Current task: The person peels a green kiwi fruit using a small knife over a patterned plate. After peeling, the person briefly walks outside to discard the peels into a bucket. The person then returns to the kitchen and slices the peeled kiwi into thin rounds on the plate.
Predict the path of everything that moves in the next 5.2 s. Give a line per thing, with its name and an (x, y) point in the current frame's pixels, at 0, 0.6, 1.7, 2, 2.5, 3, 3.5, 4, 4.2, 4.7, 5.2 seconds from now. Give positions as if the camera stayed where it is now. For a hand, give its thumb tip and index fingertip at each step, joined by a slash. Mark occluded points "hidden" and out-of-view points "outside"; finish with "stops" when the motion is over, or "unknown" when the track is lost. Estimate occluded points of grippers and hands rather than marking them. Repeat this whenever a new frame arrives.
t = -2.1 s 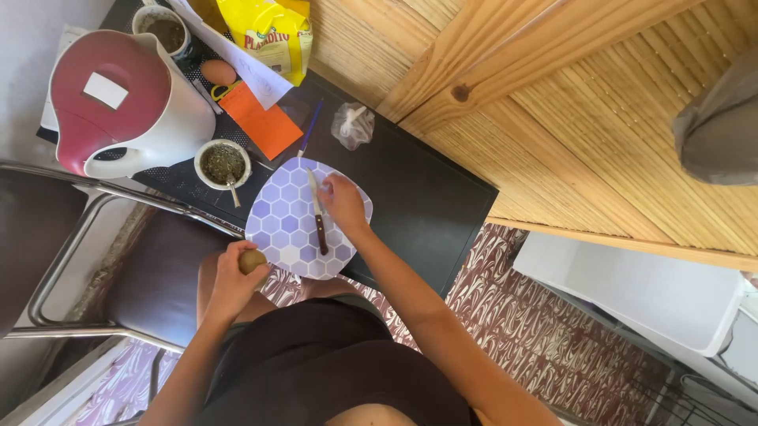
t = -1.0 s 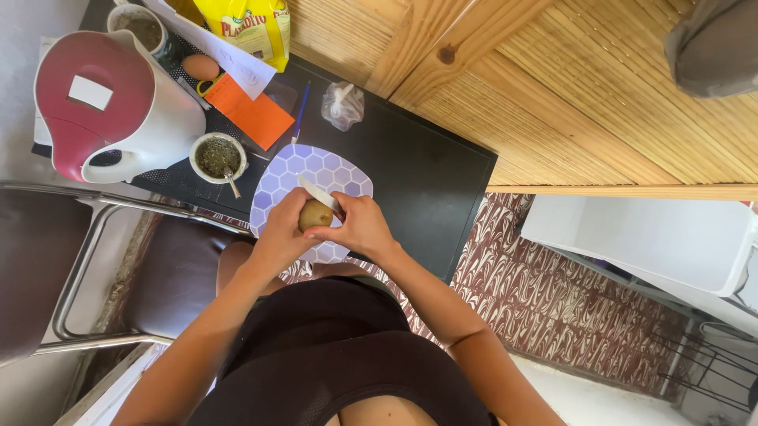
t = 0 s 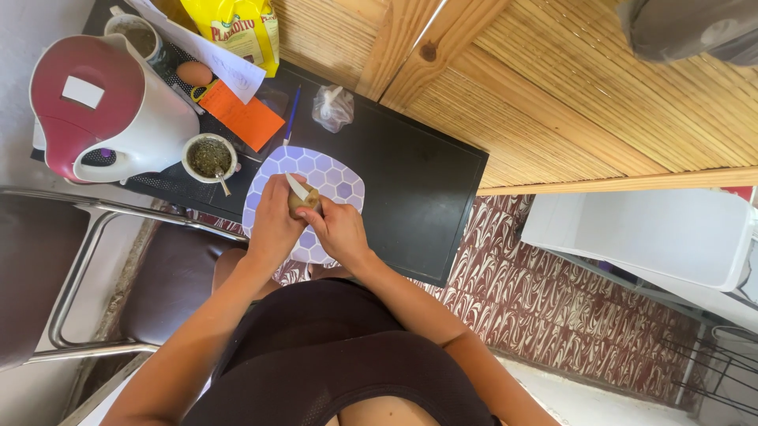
kiwi fruit: (303, 200) (283, 205) (291, 237) (290, 239) (282, 237) (285, 227) (289, 223) (293, 219) (294, 219) (291, 214) (289, 211)
small knife with brown handle: (302, 192) (312, 201) (302, 217) (302, 218) (297, 219) (299, 209) (304, 199) (305, 197) (305, 199) (304, 192) (298, 193)
left hand: (313, 211)/(300, 183) (305, 215)/(284, 187) (314, 266)/(294, 215) (313, 266)/(296, 217) (299, 267)/(288, 216) (301, 255)/(286, 204) (303, 252)/(292, 197) (303, 245)/(290, 195) (303, 248)/(290, 197) (302, 245)/(289, 193) (301, 244)/(287, 190)
right hand: (299, 211)/(319, 219) (312, 202)/(328, 231) (296, 269)/(317, 225) (296, 271)/(320, 227) (288, 264)/(317, 230) (287, 252)/(319, 225) (288, 250)/(323, 219) (291, 248)/(323, 215) (293, 247)/(324, 218) (288, 241)/(322, 211) (292, 237)/(323, 215)

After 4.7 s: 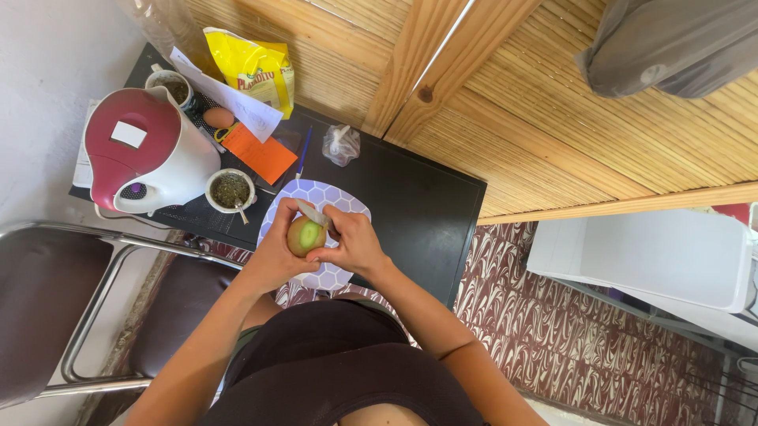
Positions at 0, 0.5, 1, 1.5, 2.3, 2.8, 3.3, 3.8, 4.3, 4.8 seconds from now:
kiwi fruit: (306, 237) (304, 234) (307, 233) (307, 228) (307, 224) (310, 217) (314, 211) (318, 224) stops
small knife with brown handle: (317, 217) (312, 217) (315, 215) (312, 215) (311, 213) (317, 204) (326, 202) stops
left hand: (315, 265)/(304, 217) (315, 264)/(302, 214) (315, 261)/(303, 213) (317, 256)/(300, 207) (327, 247)/(309, 202) (332, 238)/(302, 199) (307, 230)/(302, 201) (330, 247)/(308, 205) (336, 244)/(306, 204) (321, 247)/(299, 200)
right hand: (303, 261)/(333, 234) (306, 258)/(334, 238) (309, 259)/(337, 234) (309, 248)/(334, 236) (310, 233)/(334, 234) (309, 234)/(336, 227) (326, 219)/(334, 214) (321, 242)/(345, 232) (327, 235)/(344, 231) (319, 248)/(346, 234)

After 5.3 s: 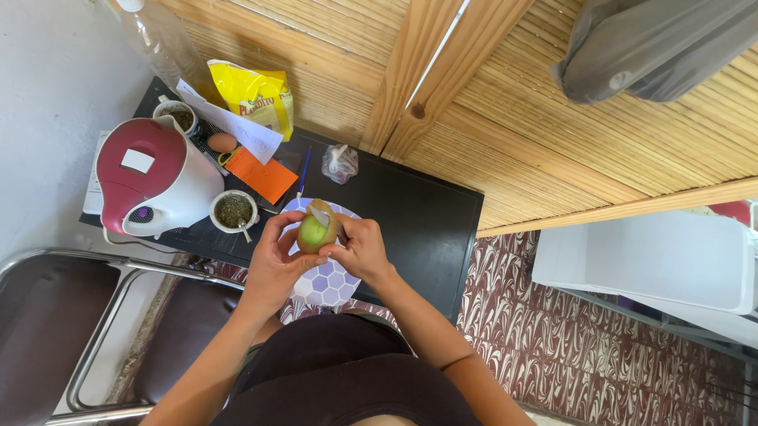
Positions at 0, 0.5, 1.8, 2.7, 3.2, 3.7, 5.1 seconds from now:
kiwi fruit: (315, 232) (312, 230) (314, 232) (309, 228) (301, 245) (303, 247) (309, 247)
small knife with brown handle: (322, 218) (319, 218) (325, 221) (322, 226) (349, 215) (318, 237) (321, 235)
left hand: (331, 262)/(304, 219) (332, 260)/(302, 220) (320, 259)/(303, 224) (332, 252)/(291, 222) (313, 263)/(292, 232) (318, 266)/(303, 231) (319, 261)/(313, 237)
right hand: (317, 254)/(337, 241) (313, 249)/(336, 240) (317, 255)/(344, 246) (320, 238)/(338, 240) (354, 222)/(353, 249) (303, 280)/(333, 248) (314, 285)/(339, 242)

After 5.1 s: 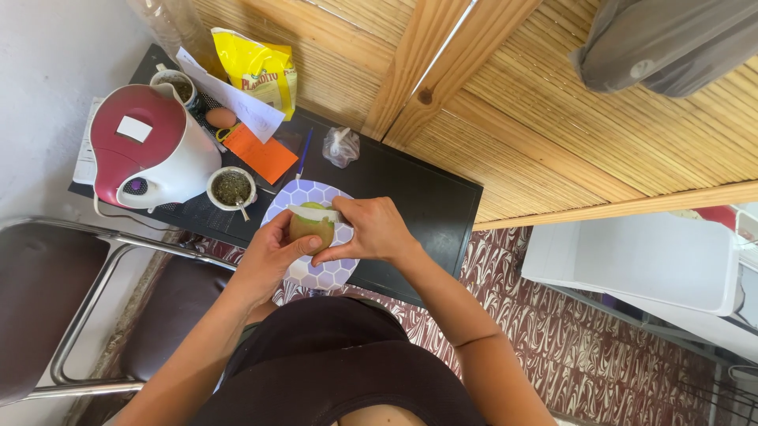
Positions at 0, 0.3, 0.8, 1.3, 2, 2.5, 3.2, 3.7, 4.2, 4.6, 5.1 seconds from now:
kiwi fruit: (310, 227) (310, 226) (307, 221) (305, 217) (300, 208) (298, 212) (301, 209) (298, 205) (304, 206) (301, 202) (299, 197)
small knife with brown handle: (323, 215) (322, 215) (318, 209) (316, 205) (307, 201) (303, 200) (305, 200) (296, 198) (309, 196) (306, 191) (302, 190)
left hand: (321, 241)/(315, 217) (321, 239)/(314, 214) (322, 237)/(303, 208) (324, 230)/(296, 203) (324, 218)/(289, 195) (313, 221)/(295, 193) (317, 217)/(296, 193) (315, 210)/(292, 190) (320, 217)/(310, 195) (318, 212)/(300, 189) (315, 205)/(293, 185)
right hand: (315, 265)/(342, 223) (314, 262)/(341, 223) (303, 259)/(336, 225) (310, 243)/(336, 224) (308, 224)/(334, 222) (298, 246)/(333, 227) (302, 241)/(334, 228) (302, 235)/(329, 229) (305, 237)/(338, 225) (306, 232)/(334, 223) (307, 226)/(331, 222)

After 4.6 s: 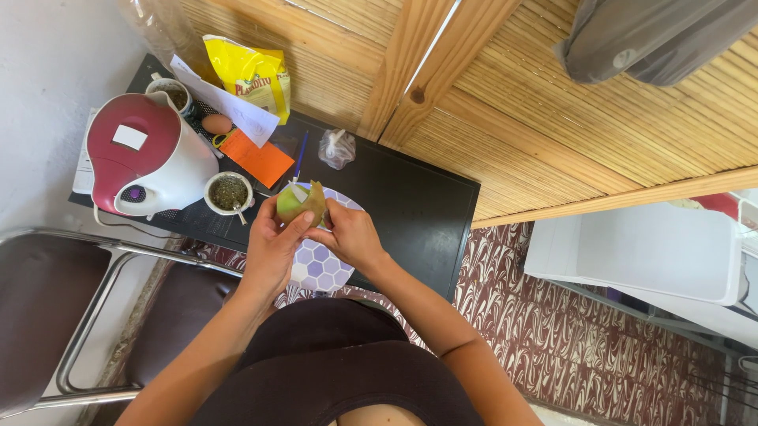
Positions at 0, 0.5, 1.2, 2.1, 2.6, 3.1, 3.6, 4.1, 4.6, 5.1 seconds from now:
kiwi fruit: (295, 205) (293, 200) (297, 193) (282, 203) (281, 209) (271, 208) (277, 212) stops
small knife with brown handle: (301, 194) (296, 193) (300, 187) (287, 197) (289, 197) (280, 200) (291, 197) (291, 202) stops
left hand: (312, 214)/(294, 192) (309, 207)/(287, 188) (310, 208)/(287, 184) (298, 208)/(273, 195) (303, 214)/(272, 204) (295, 209)/(266, 204) (288, 228)/(273, 204) (293, 233)/(277, 209) (295, 228)/(276, 207) (295, 225)/(277, 206)
right hand: (302, 235)/(330, 225) (302, 229)/(327, 224) (308, 217)/(329, 222) (291, 227)/(319, 223) (292, 232)/(319, 226) (286, 229)/(312, 227) (297, 226)/(317, 232) (291, 238)/(319, 234) (291, 234)/(317, 230) (292, 232)/(316, 226)

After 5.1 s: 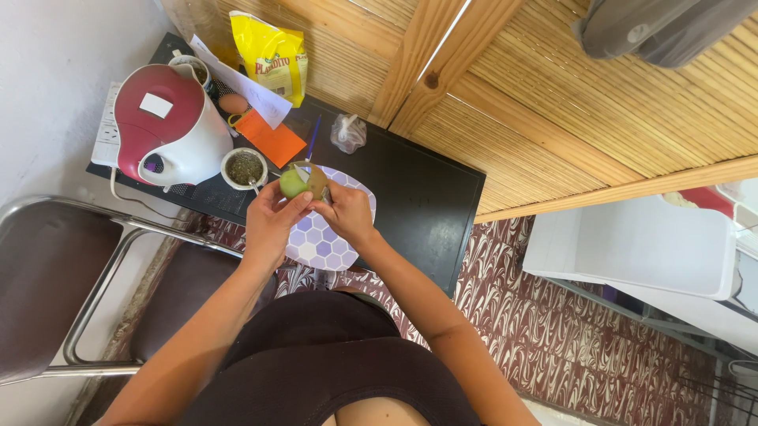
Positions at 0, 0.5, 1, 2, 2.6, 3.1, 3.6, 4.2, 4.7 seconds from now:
kiwi fruit: (295, 182) (296, 182) (298, 188) (296, 189) (293, 189) (290, 184) (295, 200) (290, 197) (288, 194)
small knife with brown handle: (303, 175) (304, 174) (308, 177) (301, 176) (297, 177) (293, 178) (304, 193) (295, 187) (293, 190)
left hand: (313, 194)/(294, 177) (316, 191)/(297, 176) (312, 198)/(300, 180) (311, 197)/(294, 183) (311, 193)/(292, 183) (307, 188)/(288, 181) (305, 224)/(296, 180) (307, 220)/(288, 178) (307, 213)/(288, 179)
right hand: (307, 204)/(329, 202) (307, 201)/(327, 201) (311, 204)/(329, 207) (298, 220)/(330, 203) (298, 217)/(331, 205) (297, 211)/(327, 205) (305, 221)/(330, 219) (304, 212)/(323, 215) (305, 208)/(324, 215)

